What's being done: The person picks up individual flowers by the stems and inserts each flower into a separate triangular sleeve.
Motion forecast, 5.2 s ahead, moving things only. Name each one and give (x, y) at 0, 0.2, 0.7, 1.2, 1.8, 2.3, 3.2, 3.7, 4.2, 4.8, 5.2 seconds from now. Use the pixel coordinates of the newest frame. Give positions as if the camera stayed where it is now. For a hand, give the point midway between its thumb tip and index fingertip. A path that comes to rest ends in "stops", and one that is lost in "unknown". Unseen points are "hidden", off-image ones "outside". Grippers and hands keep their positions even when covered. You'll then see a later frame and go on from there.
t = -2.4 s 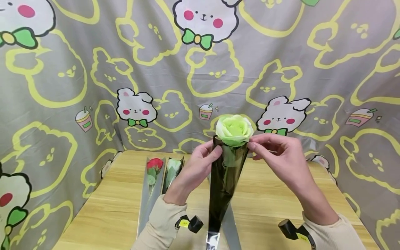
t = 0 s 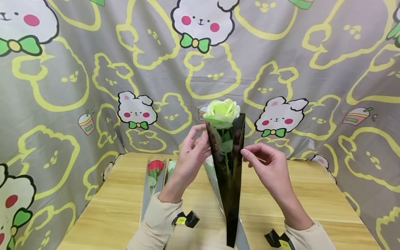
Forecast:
light green rose: (222, 113) (222, 114) (231, 121) (224, 121) (226, 121) (229, 126) (221, 127) (215, 126) (208, 126) (212, 127) (203, 134)
black triangular flower sleeve: (228, 170) (228, 170) (218, 165) (227, 168) (221, 162) (218, 160) (222, 157) (213, 150) (211, 152) (215, 156) (205, 172)
left hand: (209, 131) (209, 134) (210, 132) (210, 134) (208, 129) (210, 129) (201, 126) (198, 119) (194, 119) (226, 168) (212, 173)
right hand: (244, 153) (241, 152) (241, 145) (240, 141) (240, 138) (245, 133) (243, 122) (232, 122) (226, 116) (230, 112) (255, 131)

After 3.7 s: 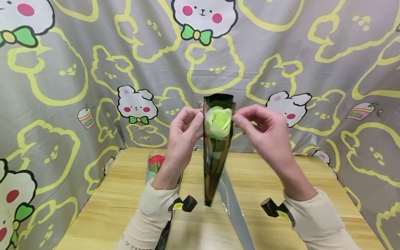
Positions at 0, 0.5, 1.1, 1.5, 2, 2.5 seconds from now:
light green rose: (218, 122) (211, 122) (215, 123) (204, 130) (196, 154) hidden
black triangular flower sleeve: (216, 147) (214, 149) (217, 153) (207, 168) (199, 187) hidden
left hand: (200, 115) (196, 115) (228, 165) (214, 169) (199, 182) unknown
right hand: (235, 118) (229, 112) (233, 108) (259, 127) (276, 162) unknown

